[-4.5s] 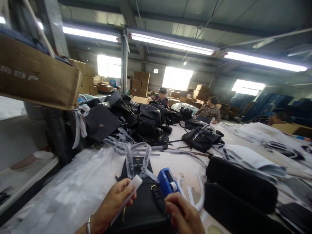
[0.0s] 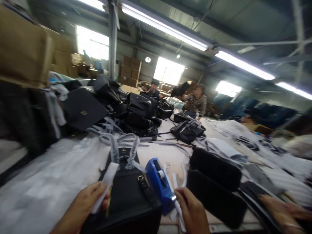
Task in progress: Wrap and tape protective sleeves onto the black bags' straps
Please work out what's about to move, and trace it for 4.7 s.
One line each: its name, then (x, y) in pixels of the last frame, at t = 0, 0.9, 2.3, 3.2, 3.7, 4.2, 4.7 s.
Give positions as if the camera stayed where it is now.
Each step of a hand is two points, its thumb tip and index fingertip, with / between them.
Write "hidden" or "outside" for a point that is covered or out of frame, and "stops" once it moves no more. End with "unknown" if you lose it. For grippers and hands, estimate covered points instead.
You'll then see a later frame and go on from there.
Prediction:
white protective sleeve: (105, 185) (108, 185) (104, 189) (100, 194) stops
right hand: (175, 196)/(173, 198) (113, 189)/(106, 195) (127, 174)/(122, 166) unknown

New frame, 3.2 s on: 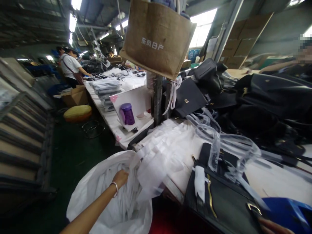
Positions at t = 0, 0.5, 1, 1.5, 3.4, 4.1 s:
white protective sleeve: hidden hidden (133, 206) outside outside outside
black bag strap with gold buckle: (255, 211) (255, 211) (255, 211) (255, 211) outside outside

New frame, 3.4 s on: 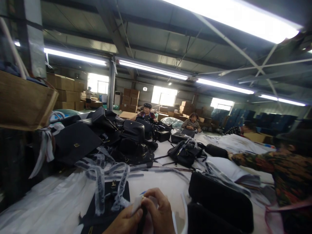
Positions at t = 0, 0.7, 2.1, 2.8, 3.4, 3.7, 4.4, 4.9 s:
white protective sleeve: (140, 211) (144, 217) (144, 216) (145, 212) (156, 219) (160, 221) (146, 230) (138, 231)
black bag strap with gold buckle: (143, 216) (142, 218) (143, 229) hidden hidden hidden hidden hidden
left hand: (144, 209)/(150, 207) (145, 204)/(151, 206) (152, 206)/(154, 210) (151, 207)/(155, 217) (160, 220)/(163, 225) (158, 223)/(164, 226) (156, 214)/(154, 225) (147, 210)/(147, 220)
right hand: (146, 200)/(146, 199) (151, 195)/(149, 198) (152, 204)/(150, 211) (152, 201)/(152, 202) (161, 208)/(160, 205) (168, 207)/(162, 209) (162, 213)/(158, 203) outside

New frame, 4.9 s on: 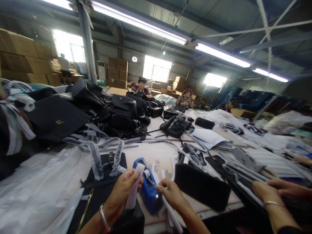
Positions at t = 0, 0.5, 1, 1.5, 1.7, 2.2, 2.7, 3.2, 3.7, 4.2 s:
white protective sleeve: (135, 186) (133, 187) (135, 187) (137, 183) (136, 182) (135, 180) (139, 182) (130, 192) (134, 190) (135, 193)
left hand: (141, 171)/(142, 178) (140, 170)/(141, 176) (143, 171)/(143, 181) (144, 172)/(143, 180) (142, 171)/(145, 177) (140, 169)/(143, 176) (145, 175)/(146, 180) (135, 177)/(136, 180) (135, 185)/(141, 180) (142, 186)/(141, 185)
right hand: (158, 187)/(159, 191) (164, 196)/(166, 205) (160, 184)/(158, 189) (147, 173)/(144, 164) (145, 171)/(145, 163) (146, 170)/(142, 164) (139, 167)/(143, 174) (133, 191)/(132, 191) (135, 188)/(138, 190) (142, 196)/(141, 195)

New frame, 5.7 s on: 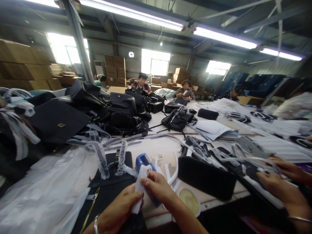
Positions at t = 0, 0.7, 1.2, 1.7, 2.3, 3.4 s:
white protective sleeve: (140, 189) (140, 188) (139, 187) (136, 188) (136, 188) (134, 185)
left hand: (146, 190)/(149, 194) (145, 189)/(145, 188) (144, 185)/(142, 193) (142, 184)/(141, 193) (141, 183)/(140, 193) (137, 182)/(139, 184)
right hand: (141, 178)/(145, 183) (142, 183)/(143, 181) (164, 175)/(163, 178) (163, 184)/(163, 188) (168, 194)/(169, 198) (139, 178)/(144, 167)

